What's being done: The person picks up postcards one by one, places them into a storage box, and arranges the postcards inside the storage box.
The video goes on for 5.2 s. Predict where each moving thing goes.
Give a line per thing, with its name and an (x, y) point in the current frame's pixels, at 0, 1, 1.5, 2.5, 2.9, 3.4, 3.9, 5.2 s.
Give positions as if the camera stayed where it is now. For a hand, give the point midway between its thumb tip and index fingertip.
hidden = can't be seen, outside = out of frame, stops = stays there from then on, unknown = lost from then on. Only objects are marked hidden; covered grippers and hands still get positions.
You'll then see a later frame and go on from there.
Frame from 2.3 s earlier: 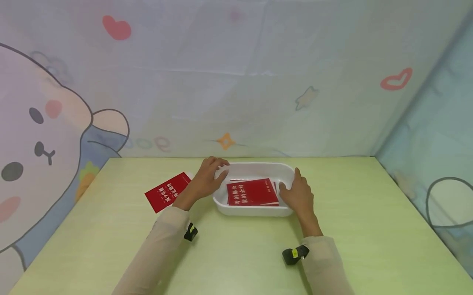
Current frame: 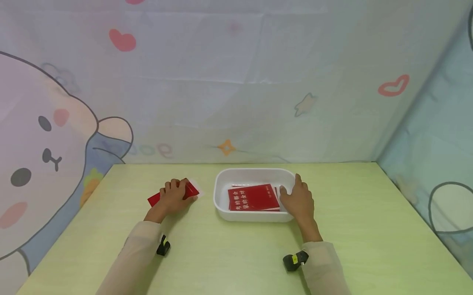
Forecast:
red postcard with white lettering: (174, 196) (174, 197) (173, 198) (173, 198) (173, 198) (178, 200) (182, 198) (188, 195)
left hand: (202, 186) (192, 189) (191, 189) (189, 187) (190, 185) (194, 183) (196, 181) (204, 176)

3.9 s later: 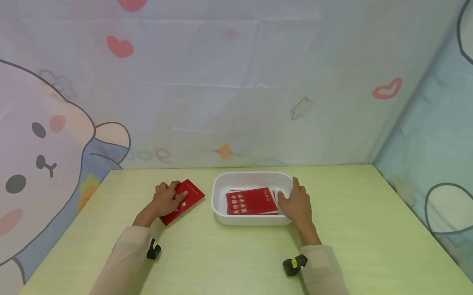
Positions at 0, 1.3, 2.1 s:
red postcard with white lettering: (180, 202) (186, 199) (189, 197)
left hand: (194, 185) (202, 180) (204, 179)

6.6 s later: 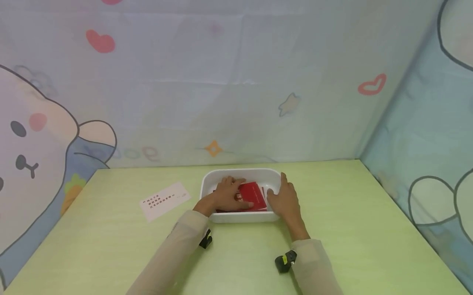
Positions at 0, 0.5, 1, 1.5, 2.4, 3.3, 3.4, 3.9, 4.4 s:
left hand: (254, 189) (255, 193) (255, 193) (256, 193) (256, 194) (256, 185) (255, 183) (252, 178) (246, 172)

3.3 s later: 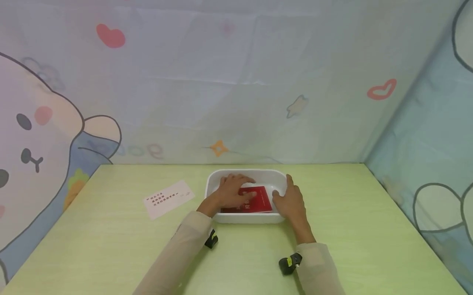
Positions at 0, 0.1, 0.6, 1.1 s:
left hand: (260, 185) (259, 184) (257, 179) (251, 173)

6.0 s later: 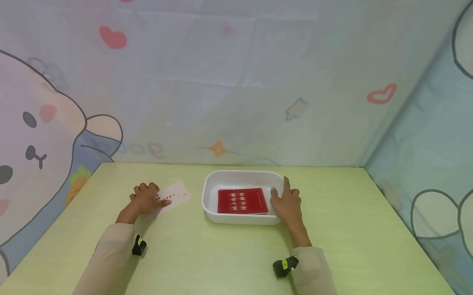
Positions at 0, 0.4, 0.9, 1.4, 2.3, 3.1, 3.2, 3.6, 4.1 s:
white postcard with red lettering: (167, 199) (167, 200) (167, 199) (170, 199) (177, 193) (181, 192) (184, 192) (190, 193) (199, 194)
left hand: (176, 192) (175, 194) (178, 190) (180, 187) (185, 178) (190, 176) (190, 175) (197, 177) (205, 177)

